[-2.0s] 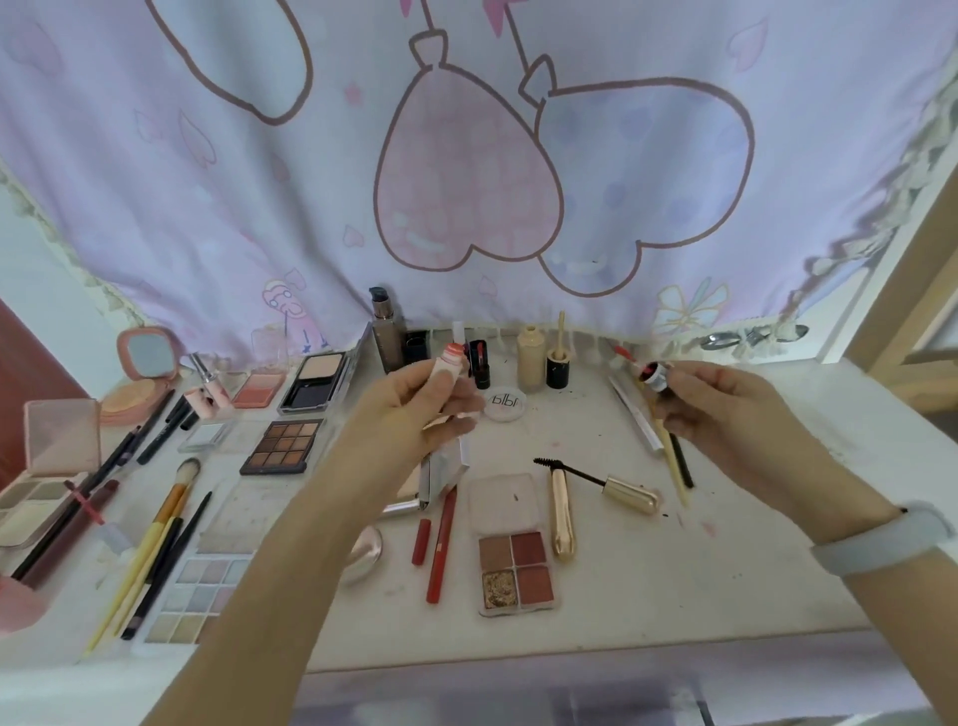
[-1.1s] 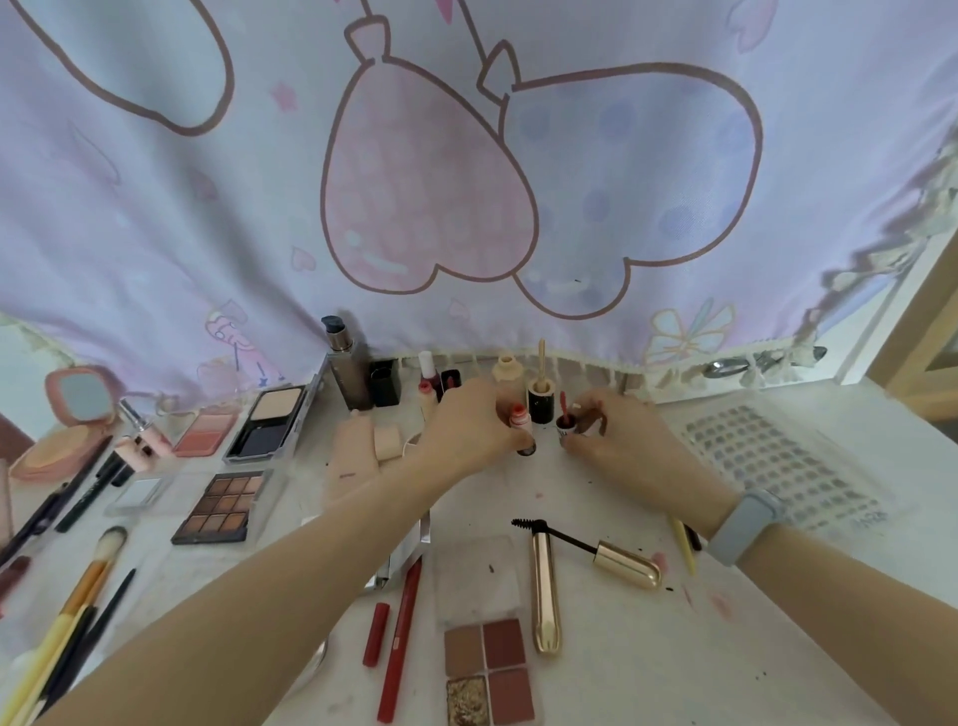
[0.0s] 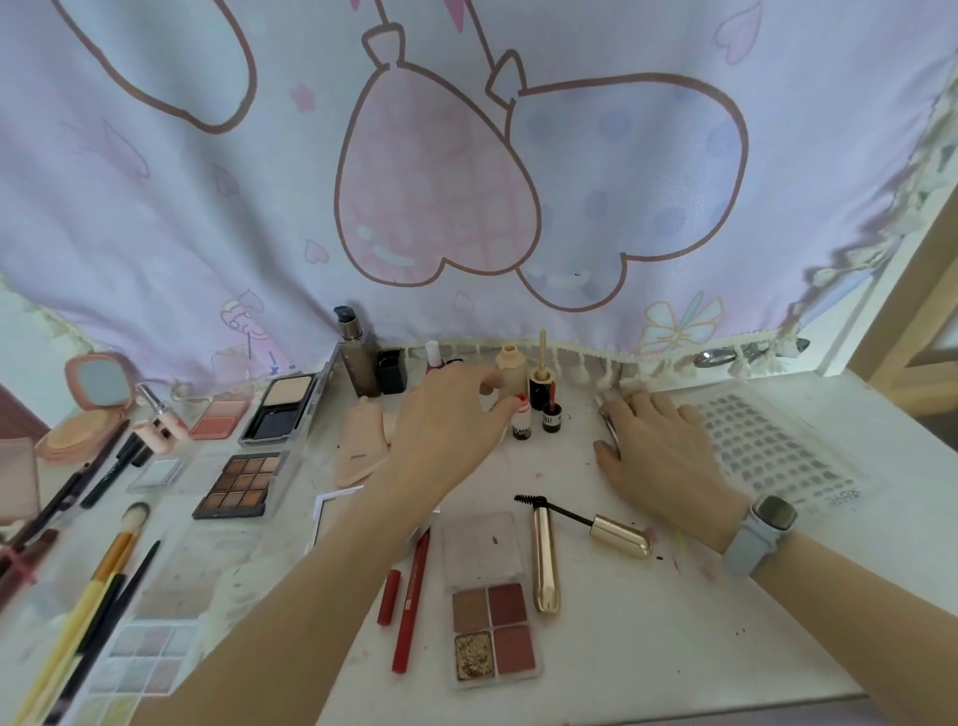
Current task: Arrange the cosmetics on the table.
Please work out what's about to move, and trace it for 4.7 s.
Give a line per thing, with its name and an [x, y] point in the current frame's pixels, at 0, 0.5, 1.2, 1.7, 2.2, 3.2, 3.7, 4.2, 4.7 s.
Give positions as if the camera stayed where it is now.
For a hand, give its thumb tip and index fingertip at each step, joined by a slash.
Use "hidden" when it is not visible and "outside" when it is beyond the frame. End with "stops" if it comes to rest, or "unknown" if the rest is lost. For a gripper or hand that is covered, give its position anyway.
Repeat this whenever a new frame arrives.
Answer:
slim silver mascara tube: [606, 421] [612, 434] [418, 585] [454, 600] [464, 603] [491, 606] [460, 577] [383, 453] [462, 397]
silver mascara cap with black wand: hidden [668, 453] [521, 596] [538, 578] [529, 563] [550, 566] [566, 520] [622, 400] [551, 412]
left hand: [517, 388]/[506, 374] [537, 454]/[538, 416] [367, 573]/[349, 567] [405, 598]/[427, 608] [385, 614]/[417, 680] [515, 638]/[524, 592] [468, 569]/[487, 545] [384, 444]/[409, 452] [481, 405]/[469, 409]
right hand: [594, 431]/[606, 404] [669, 421]/[672, 455] [529, 582]/[507, 557] [580, 521]/[537, 531] [561, 517]/[575, 533] [576, 525]/[559, 527] [591, 509]/[558, 496] [625, 419]/[622, 412] [540, 426]/[545, 422]

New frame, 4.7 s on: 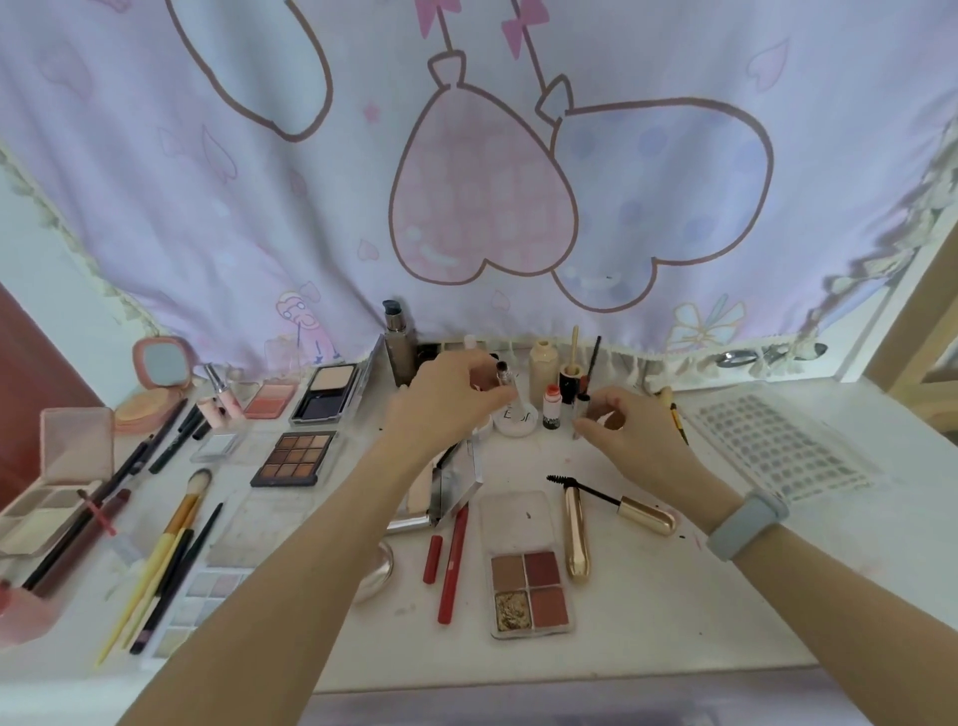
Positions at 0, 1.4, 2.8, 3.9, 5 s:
slim silver mascara tube: [503, 382] [517, 419] stops
silver mascara cap with black wand: [582, 401] [540, 425] stops
yellow makeup brush with pale bristles: [666, 407] hidden [201, 548] [191, 535] [191, 535]
thin black brush with gold ferrule: [678, 422] [678, 422] [678, 422] [678, 422] [633, 378]
left hand: [521, 389]/[508, 394] [515, 409]/[507, 383] [51, 689]/[64, 650] [337, 595]/[342, 548] [646, 623]/[665, 593]
right hand: [571, 415]/[576, 411] [643, 422]/[659, 397] [156, 514]/[152, 514] [477, 456]/[447, 437] [688, 430]/[689, 435]

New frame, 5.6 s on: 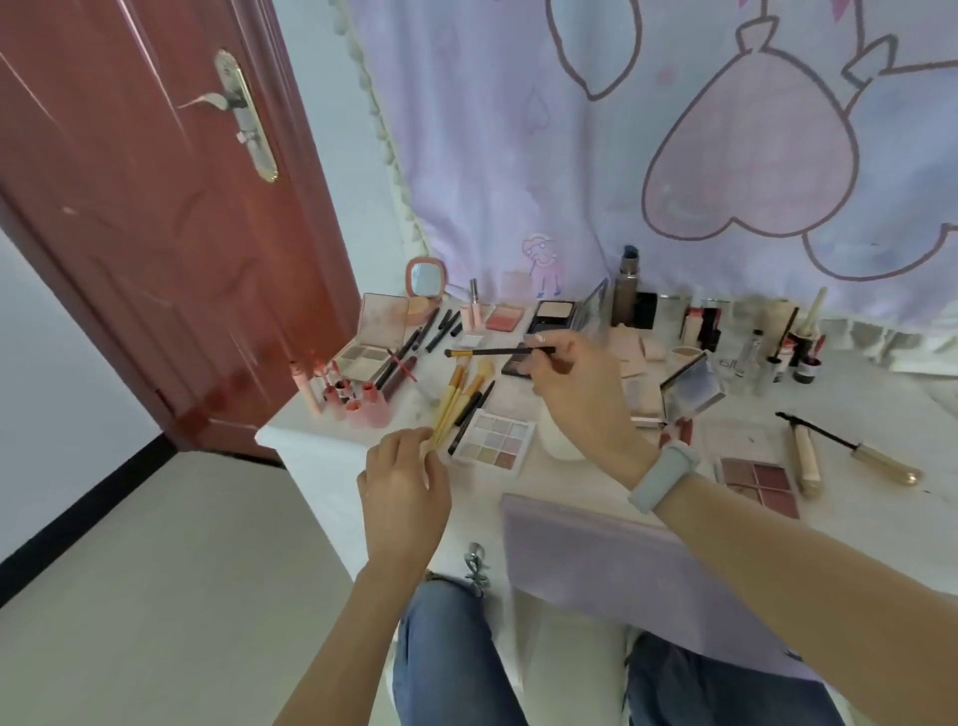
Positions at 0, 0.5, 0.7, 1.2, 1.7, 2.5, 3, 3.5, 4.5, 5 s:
thin black brush with gold ferrule: [500, 352] [451, 420] [446, 418] [458, 412] [458, 412] hidden hidden hidden hidden hidden
left hand: [427, 456]/[429, 431] [442, 469]/[418, 439] [441, 469]/[418, 437] [562, 416]/[560, 381] outside outside/[951, 336] outside outside outside outside
right hand: [532, 351]/[520, 342] [462, 405]/[459, 394] [467, 404]/[447, 384] [649, 372]/[623, 356] outside outside outside outside outside outside

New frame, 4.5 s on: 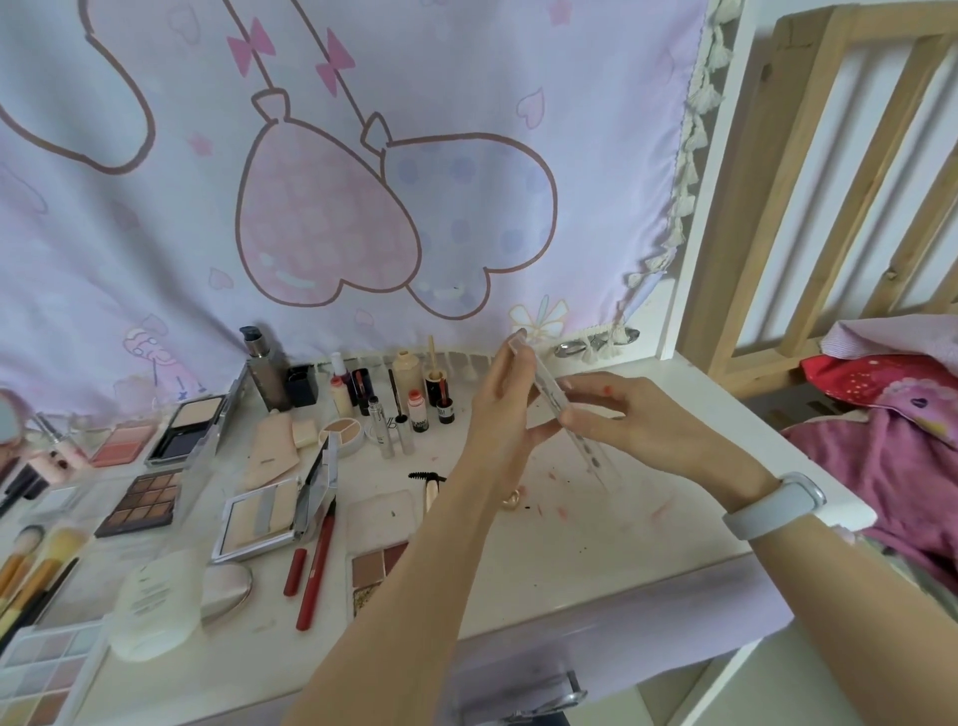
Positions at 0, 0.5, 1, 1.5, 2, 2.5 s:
false eyelash tray: [558, 404] [589, 401] [582, 396] [556, 425] [575, 433] [577, 438]
clear plastic eyelash case lid: [563, 403] [595, 401] [588, 396] [653, 368] [654, 402] [651, 404]
left hand: [531, 346]/[542, 332] [580, 331]/[574, 301] [561, 333]/[559, 305] [507, 363]/[525, 366] [552, 413]/[540, 436] [530, 424]/[509, 430]
right hand: [553, 411]/[546, 383] [592, 400]/[551, 379] [587, 395]/[547, 376] [700, 378]/[689, 355] [701, 376]/[688, 362] [632, 414]/[624, 395]

